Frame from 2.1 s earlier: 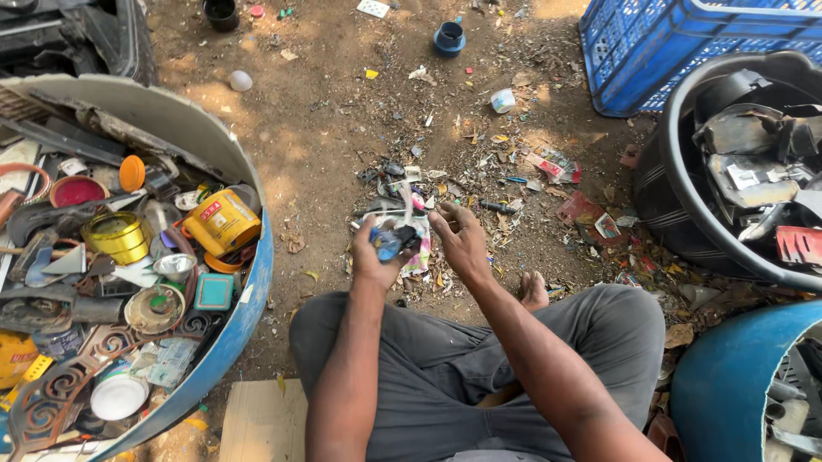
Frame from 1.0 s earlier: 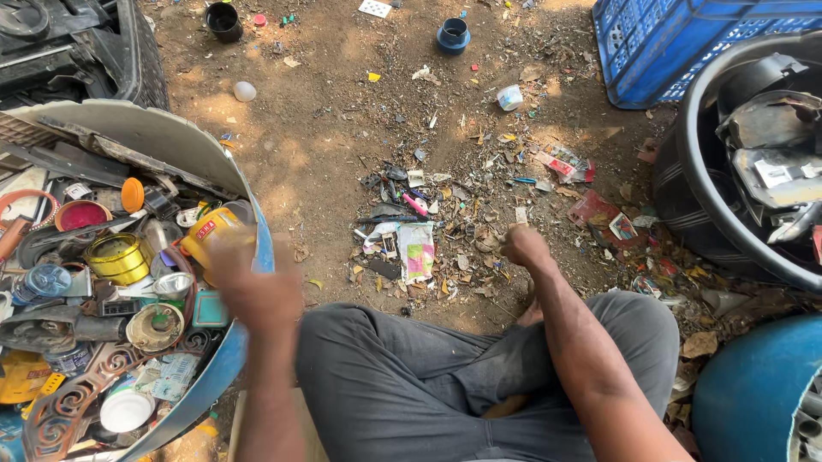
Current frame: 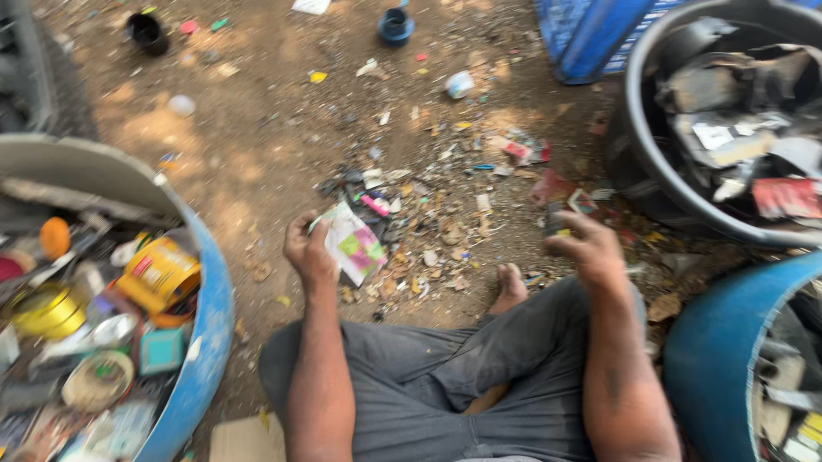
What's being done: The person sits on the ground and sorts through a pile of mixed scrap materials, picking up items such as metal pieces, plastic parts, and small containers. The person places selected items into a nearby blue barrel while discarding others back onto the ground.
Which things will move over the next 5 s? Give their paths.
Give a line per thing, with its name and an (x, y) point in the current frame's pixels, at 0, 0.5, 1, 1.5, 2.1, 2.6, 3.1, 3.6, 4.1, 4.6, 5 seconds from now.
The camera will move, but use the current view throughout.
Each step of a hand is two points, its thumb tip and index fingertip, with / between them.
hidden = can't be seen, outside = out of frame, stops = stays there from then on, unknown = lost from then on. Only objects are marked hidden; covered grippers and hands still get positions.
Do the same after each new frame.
white, pink and green wrapper: (352, 243) (385, 268) (451, 254) (635, 252) stops
handful of small brown and grey scraps: hidden hidden hidden hidden hidden hidden (400, 240) (387, 252) (386, 243) (381, 246) (377, 249)
left hand: (323, 224)/(311, 216) (371, 240)/(364, 230) (399, 245)/(398, 235) (332, 232)/(330, 226) (387, 234)/(386, 235) (400, 241)/(394, 238) (405, 243)/(399, 235) (385, 228)/(392, 240) (372, 219)/(382, 225) (369, 222)/(379, 231) (372, 225)/(377, 231)
right hand: (555, 237)/(556, 213) (754, 154)/(765, 141) (476, 246)/(465, 236) (470, 259)/(457, 239) (451, 266)/(448, 255) (429, 292)/(415, 274) (466, 243)/(462, 232) (417, 216)/(421, 203) (413, 221)/(414, 221) (434, 197)/(435, 189) (464, 206)/(465, 206)

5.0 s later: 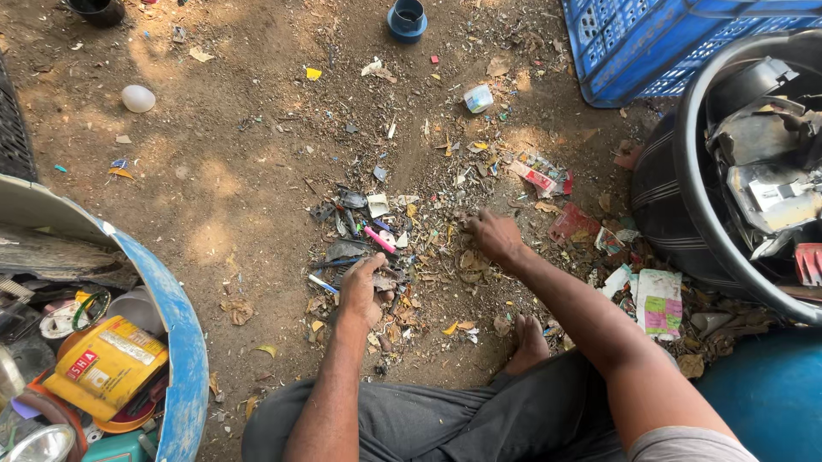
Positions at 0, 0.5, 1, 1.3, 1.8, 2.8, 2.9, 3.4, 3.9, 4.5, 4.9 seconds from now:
handful of small brown and grey scraps: (384, 284) (379, 283) (379, 280) (386, 276) (386, 273) (390, 265) (391, 267) (393, 265) (346, 269) (347, 299) hidden
left hand: (381, 257)/(385, 262) (364, 253)/(377, 261) (367, 252)/(378, 261) (372, 248)/(382, 256) (372, 247)/(383, 253) (381, 239)/(390, 246) (380, 240)/(390, 247) (382, 237)/(393, 243) (314, 247)/(339, 249) (343, 292)/(340, 280) (8, 438)/(48, 337)
right hand: (477, 230)/(477, 229) (488, 193)/(495, 197) (450, 226)/(446, 219) (518, 247)/(509, 247) (512, 298)/(503, 295) (542, 227)/(542, 222) (554, 222)/(553, 220) (552, 232)/(560, 226) (456, 284)/(447, 284) (418, 354)/(422, 319) (434, 312)/(436, 304)

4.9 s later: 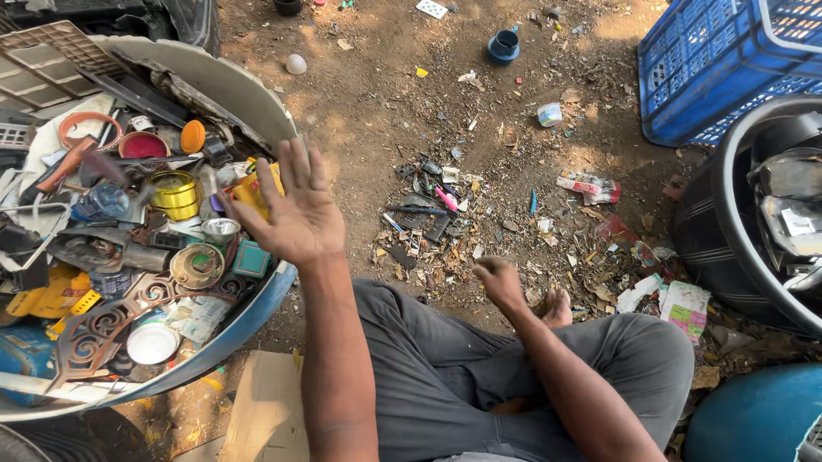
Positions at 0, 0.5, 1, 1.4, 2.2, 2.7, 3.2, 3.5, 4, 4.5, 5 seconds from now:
flat grey plastic piece: (416, 205) (416, 205) (485, 218) (472, 235) (264, 22) hidden hidden hidden hidden hidden hidden
long dark blue pen: (417, 210) (417, 210) (417, 210) (417, 210) (417, 210) (417, 210) (417, 210) (417, 210) (439, 215) (399, 205) (387, 207)
left hand: (225, 204)/(252, 159) (404, 210)/(406, 210) (421, 213)/(421, 216) (451, 232)/(455, 237) (287, 74)/(296, 74) (415, 222)/(405, 218) (389, 194)/(381, 191) (406, 194)/(408, 195) (416, 198)/(423, 208) (408, 196)/(409, 198) (390, 193)/(393, 193)
right hand: (480, 268)/(481, 264) (461, 225)/(465, 230) (505, 204)/(508, 204) (472, 267)/(468, 263) (481, 247)/(488, 237) (506, 229)/(507, 226) (427, 249)/(419, 237) (466, 237)/(464, 240) (452, 222)/(455, 220) (442, 236)/(448, 239) (444, 239)/(446, 238)

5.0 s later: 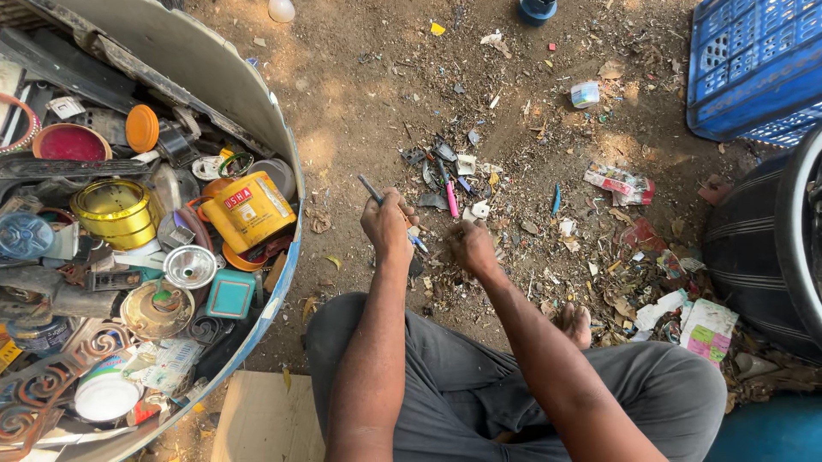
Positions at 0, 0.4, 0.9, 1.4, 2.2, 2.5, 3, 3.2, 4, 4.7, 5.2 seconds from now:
long dark blue pen: (389, 213) (387, 212) (380, 211) (378, 211) (386, 209) (374, 235) (220, 235) (125, 236) stops
white and blue toothbrush: (419, 243) (419, 243) (419, 243) (418, 260) (417, 279) (476, 264) (212, 212) stops
flat black rectangular piece: (415, 267) (415, 267) (415, 267) (415, 267) (420, 276) (449, 257) (167, 199) stops
left hand: (392, 193)/(396, 192) (391, 194)/(393, 195) (383, 193)/(385, 196) (384, 192)/(387, 194) (393, 194)/(398, 197) (382, 210)/(388, 215) (175, 277)/(138, 258) (443, 250)/(434, 244) (455, 246)/(452, 240) (455, 266)/(454, 259) (451, 234)/(441, 224)
right hand: (449, 239)/(450, 237) (464, 242)/(468, 241) (434, 242)/(437, 237) (459, 250)/(457, 252) (438, 287)/(428, 268) (444, 264)/(443, 256) (383, 218)/(386, 218) (437, 254)/(437, 243) (545, 235)/(544, 231) (519, 246)/(517, 247) (505, 272)/(503, 268)

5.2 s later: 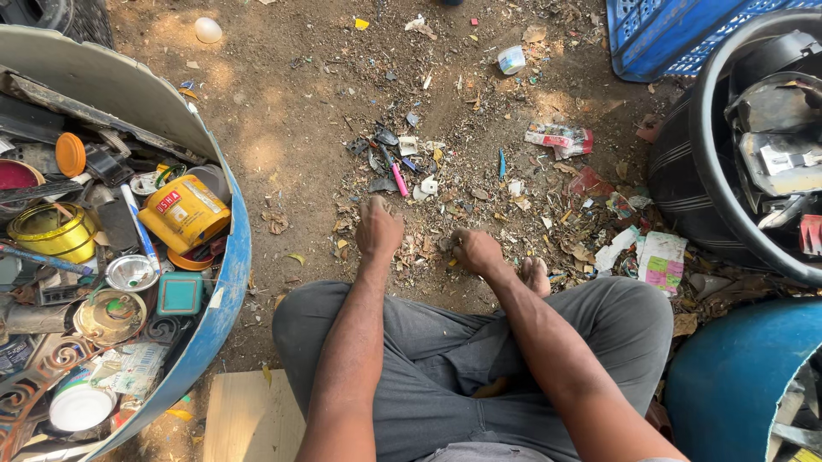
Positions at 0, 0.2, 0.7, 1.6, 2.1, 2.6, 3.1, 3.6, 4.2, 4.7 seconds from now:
pink marker: (399, 180) (399, 180) (399, 180) (399, 180) (399, 180) (389, 184) (374, 181) (372, 182) (372, 177) (374, 170)
bunch of black plastic strips: hidden hidden hidden (371, 134) (371, 134) (378, 174) (340, 180) (308, 175) (317, 189) (87, 260)
small round white plastic piece: (429, 186) (429, 186) (429, 186) (425, 189) (420, 209) hidden hidden hidden hidden hidden
small beige scrap piece: hidden hidden hidden hidden hidden hidden hidden (448, 221) (426, 235) (182, 161)
left hand: (399, 218)/(389, 210) (411, 245)/(413, 241) (400, 222)/(399, 227) (394, 197)/(402, 211) (392, 191)/(405, 204) (388, 191)/(390, 195) (394, 187)/(391, 188) (382, 191)/(379, 198) (391, 201)/(387, 207) (129, 217)/(148, 189)
right hand: (460, 245)/(458, 242) (475, 216)/(477, 219) (458, 240)/(462, 236) (423, 195)/(426, 180) (433, 208)/(435, 205) (427, 214)/(435, 208) (419, 206)/(424, 204) (446, 223)/(443, 221) (417, 244)/(419, 240) (198, 187)/(219, 160)

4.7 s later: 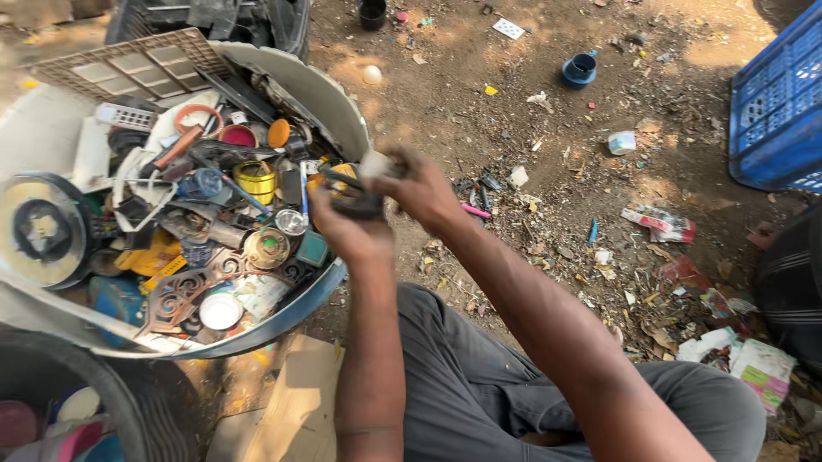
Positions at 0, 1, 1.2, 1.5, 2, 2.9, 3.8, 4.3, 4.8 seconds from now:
left hand: (329, 195)/(341, 180) (469, 228)/(463, 227) (476, 227)/(468, 226) (481, 229)/(472, 226) (496, 235)/(488, 235) (509, 246)/(509, 258) (502, 242)/(501, 248) (505, 241)/(506, 245) (470, 232)/(475, 235)
right hand: (382, 185)/(395, 171) (530, 243)/(546, 228) (517, 277)/(513, 263) (558, 316)/(544, 301) (582, 295)/(584, 292) (562, 268)/(559, 264) (503, 328)/(488, 305) (642, 294)/(637, 282) (588, 231)/(587, 234)

